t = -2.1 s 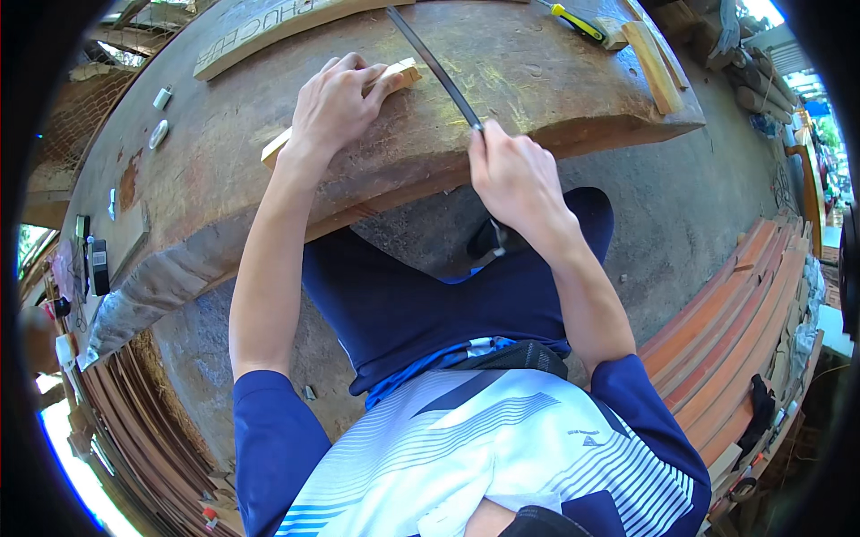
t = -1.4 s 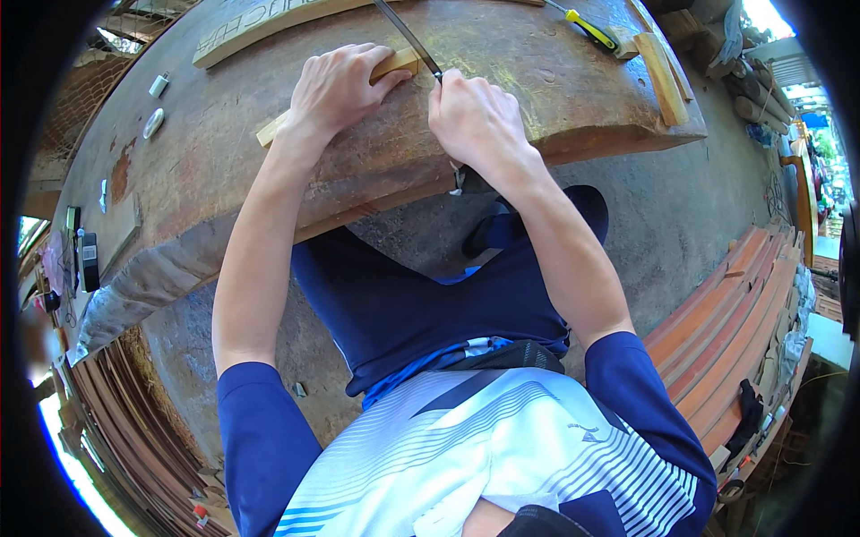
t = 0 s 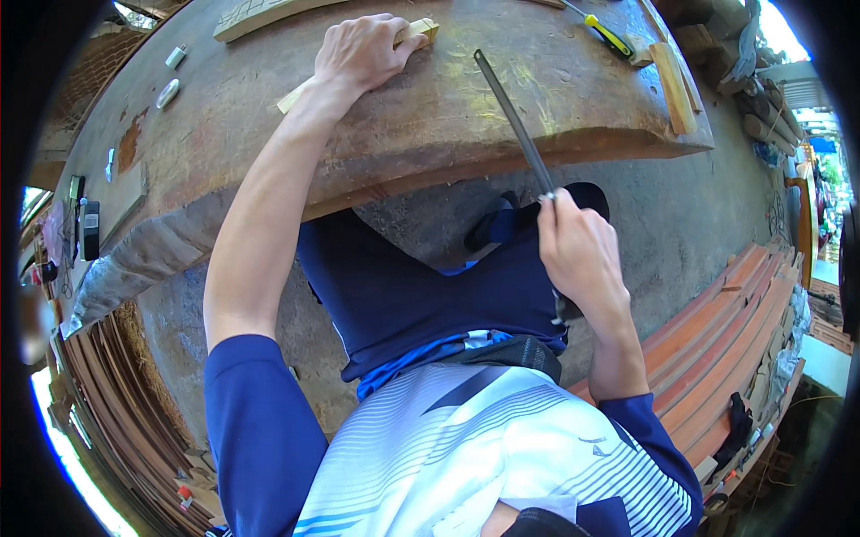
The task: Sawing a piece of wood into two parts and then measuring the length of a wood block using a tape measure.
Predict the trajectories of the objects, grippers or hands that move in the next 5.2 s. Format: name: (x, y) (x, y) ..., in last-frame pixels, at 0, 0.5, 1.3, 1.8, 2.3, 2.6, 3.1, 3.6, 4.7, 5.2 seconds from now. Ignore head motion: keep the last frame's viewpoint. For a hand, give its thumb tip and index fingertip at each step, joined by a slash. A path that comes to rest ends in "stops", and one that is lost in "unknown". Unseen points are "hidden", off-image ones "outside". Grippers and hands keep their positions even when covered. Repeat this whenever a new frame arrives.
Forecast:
hand saw with black handle: (536, 164) (455, 57) (458, 59) (452, 55) (454, 50) (484, 108) (460, 91) (445, 94) (436, 87) (534, 131)
yellowish wood block: (359, 59) (364, 78) (368, 80) (365, 80) (373, 82) (358, 76) (342, 77) (332, 83) (315, 93) (304, 101)
left hand: (421, 39)/(400, 32) (435, 60)/(412, 53) (425, 59)/(416, 50) (420, 58)/(412, 44) (431, 61)/(418, 52) (419, 47)/(407, 38) (393, 45)/(385, 36) (382, 57)/(373, 47) (359, 58)/(349, 51) (355, 75)/(343, 62)
right hand: (540, 194)/(549, 205) (465, 80)/(476, 94) (468, 89)/(479, 98) (463, 88)/(470, 101) (472, 93)/(475, 98) (496, 137)/(506, 149) (476, 127)/(485, 137) (465, 133)/(469, 141) (451, 112)/(468, 126) (549, 168)/(554, 182)

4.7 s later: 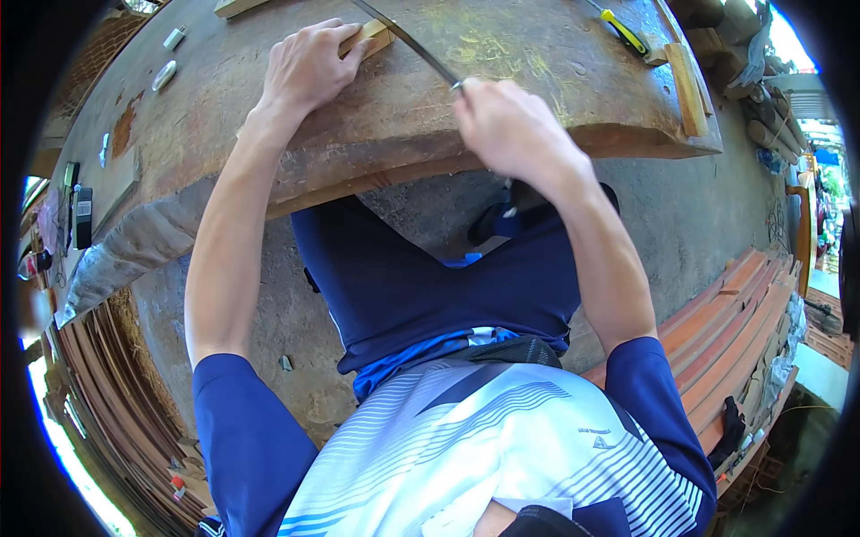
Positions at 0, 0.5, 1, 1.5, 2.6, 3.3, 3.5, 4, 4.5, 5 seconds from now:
hand saw with black handle: (446, 74) (548, 125) (559, 140) (518, 123) (425, 62) (478, 113) (437, 73) (432, 69) (438, 77) (448, 87)
yellowish wood block: (316, 75) (304, 84) (343, 100) (345, 93) (341, 100) (340, 96) (342, 97) (350, 112) (351, 110) (359, 109)
left hand: (364, 41)/(354, 33) (360, 58)/(347, 44) (401, 89)/(390, 70) (397, 85)/(385, 60) (406, 80)/(381, 56) (401, 76)/(375, 51) (406, 79)/(379, 55) (416, 96)/(392, 71) (417, 95)/(391, 69) (426, 100)/(404, 69)
right hand: (461, 100)/(478, 116) (563, 165)/(566, 179) (562, 185)/(564, 186) (525, 159)/(523, 169) (439, 99)/(449, 100) (496, 152)/(506, 165) (449, 106)/(463, 119) (441, 102)/(457, 113) (444, 109)/(462, 119) (456, 124)/(472, 132)

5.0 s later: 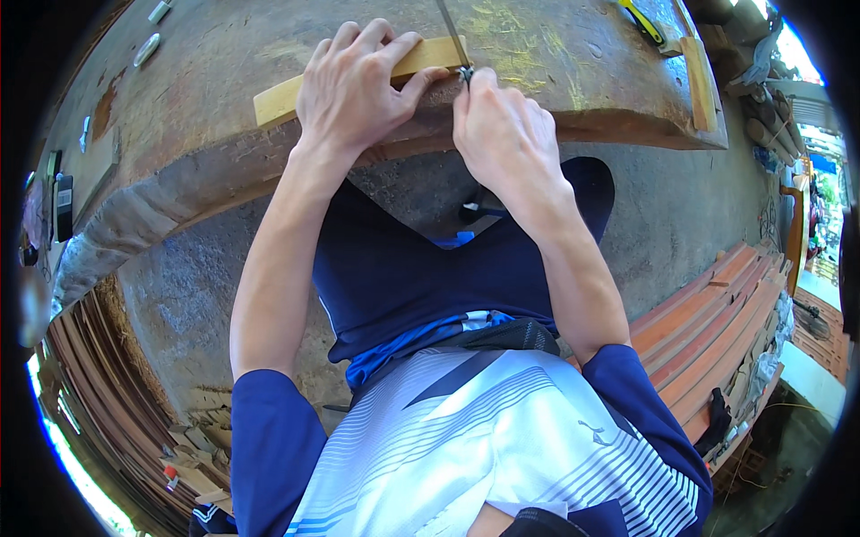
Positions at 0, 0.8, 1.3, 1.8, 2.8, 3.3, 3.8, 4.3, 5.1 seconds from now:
hand saw with black handle: (461, 56) (469, 80) (442, 81) (463, 102) (473, 128) (450, 83) (471, 137) (462, 93) (458, 112)
yellowish wood block: (360, 75) (334, 50) (323, 49) (314, 46) (331, 50) (333, 49) (326, 50) (345, 51) (329, 32)
left hand: (436, 69)/(412, 35) (399, 30)/(377, 3) (380, 27)/(361, 1) (374, 25)/(361, 5) (390, 36)/(379, 12) (394, 37)/(384, 10) (396, 39)/(383, 10) (408, 41)/(396, 12) (388, 15)/outside
right hand: (467, 96)/(484, 106) (477, 118)/(492, 134) (459, 126)/(473, 138) (471, 134)/(486, 143) (471, 160)/(488, 170) (458, 133)/(472, 142) (472, 165)/(481, 177) (464, 140)/(475, 150) (470, 160)/(483, 169)

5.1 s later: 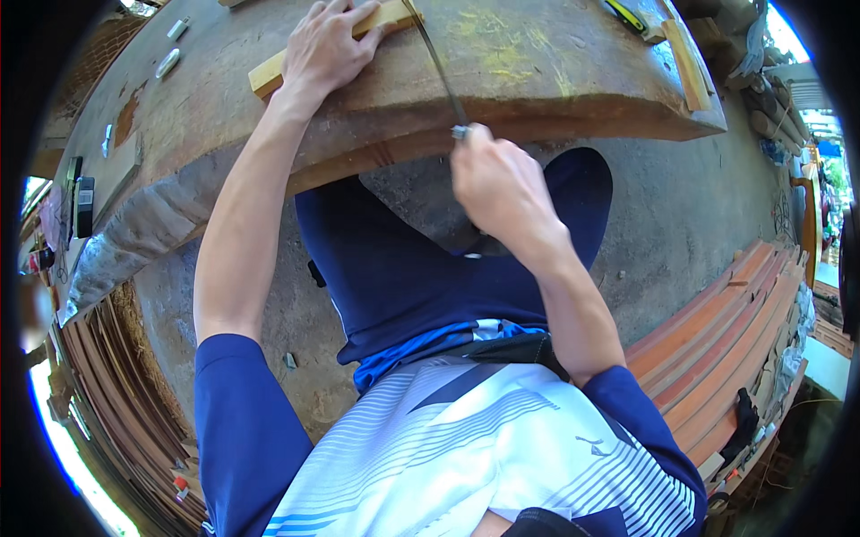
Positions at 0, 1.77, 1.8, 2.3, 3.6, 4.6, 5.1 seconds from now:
hand saw with black handle: (453, 105) (465, 23) (465, 20) (446, 1) (464, 15) (474, 36) (463, 16)
yellowish wood block: (333, 43) (360, 30) (364, 29) (360, 32) (361, 29) (371, 29) (379, 24)
left hand: (385, 25)/(374, 6) (430, 13)/(405, 4) (432, 13)/(405, 4) (431, 12)/(404, 4) (427, 5)/(397, 3) (434, 8)/(403, 5) (422, 12)/(406, 8)
right hand: (467, 148)/(481, 158) (484, 54)/(492, 62) (483, 50)/(490, 58) (465, 36)/(470, 33) (476, 39)/(488, 51) (483, 60)/(493, 73) (475, 57)/(486, 66)

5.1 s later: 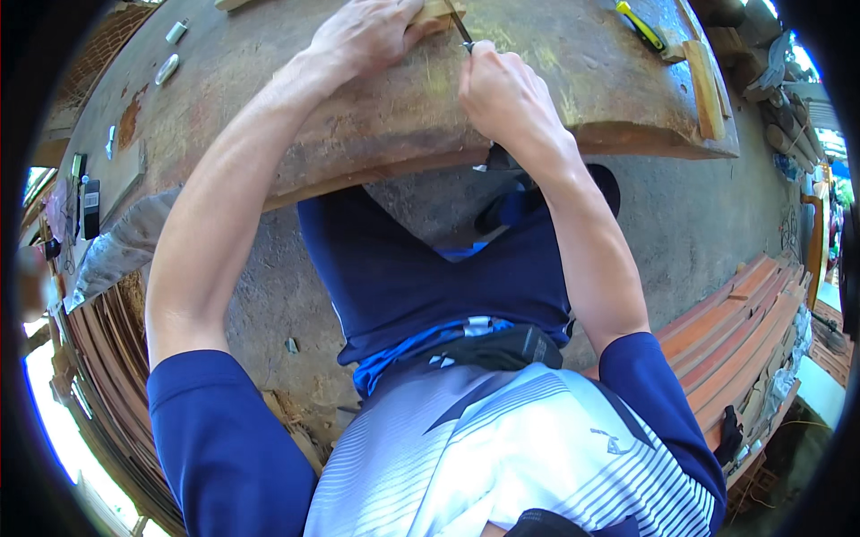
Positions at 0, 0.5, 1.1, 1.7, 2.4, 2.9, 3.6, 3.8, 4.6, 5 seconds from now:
hand saw with black handle: (464, 34) (483, 86) (476, 39) (469, 33) (466, 32) (485, 70) (643, 107) (623, 96) (485, 60) (481, 54)
yellowish wood block: (376, 38) (366, 42) (384, 35) (381, 42) (379, 45) (353, 43) (365, 34) (359, 39) (369, 55) (372, 55)
left hand: (421, 25)/(405, 19) (428, 28)/(414, 21) (426, 21)/(411, 18) (435, 25)/(425, 21) (439, 36)/(421, 27) (412, 16)/(398, 8) (420, 22)/(396, 15) (417, 22)/(396, 14) (438, 38)/(412, 26) (440, 39)/(412, 28)
right hand: (473, 80)/(485, 88) (495, 109)/(507, 113) (489, 82)/(500, 95) (485, 69)/(501, 80) (485, 80)/(498, 85) (498, 119)/(514, 129) (625, 159)/(630, 155) (613, 137)/(615, 141) (496, 110)/(502, 112) (491, 101)/(497, 102)

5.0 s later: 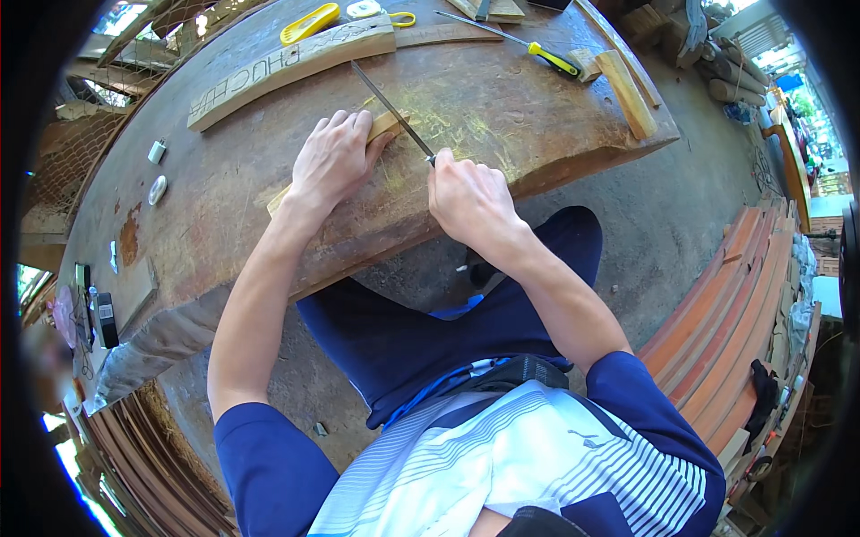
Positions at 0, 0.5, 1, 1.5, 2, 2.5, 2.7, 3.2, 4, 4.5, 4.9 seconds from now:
hand saw with black handle: (422, 146) (414, 134) (561, 170) (506, 65) (488, 68) stops
yellowish wood block: (336, 161) (341, 155) (311, 151) (283, 160) (319, 190) (323, 191) (318, 203) (317, 195) (318, 204) stops
white and yellow tape measure: (364, 9) (364, 9) (364, 9) (364, 9) (364, 9) (364, 9) (364, 9) (364, 9) outside (281, 194) (400, 128)
left hand: (387, 135)/(363, 129) (387, 134)/(368, 126) (359, 123)/(333, 127) (307, 135)/(305, 115) (372, 186)/(352, 152) (383, 180)/(361, 154) (363, 177)/(347, 158) (362, 174)/(344, 158) (320, 160)/(318, 147) (209, 227)/(248, 179) (223, 244)/(236, 238)
right hand: (441, 180)/(447, 178) (440, 178)/(444, 178) (572, 205)/(581, 212) (544, 88)/(547, 73) (555, 136)/(545, 109) (573, 45)/(573, 30) (560, 37)/(565, 28) (437, 2)/outside (360, 17)/outside (300, 284)/(208, 230) (384, 175)/(351, 138)

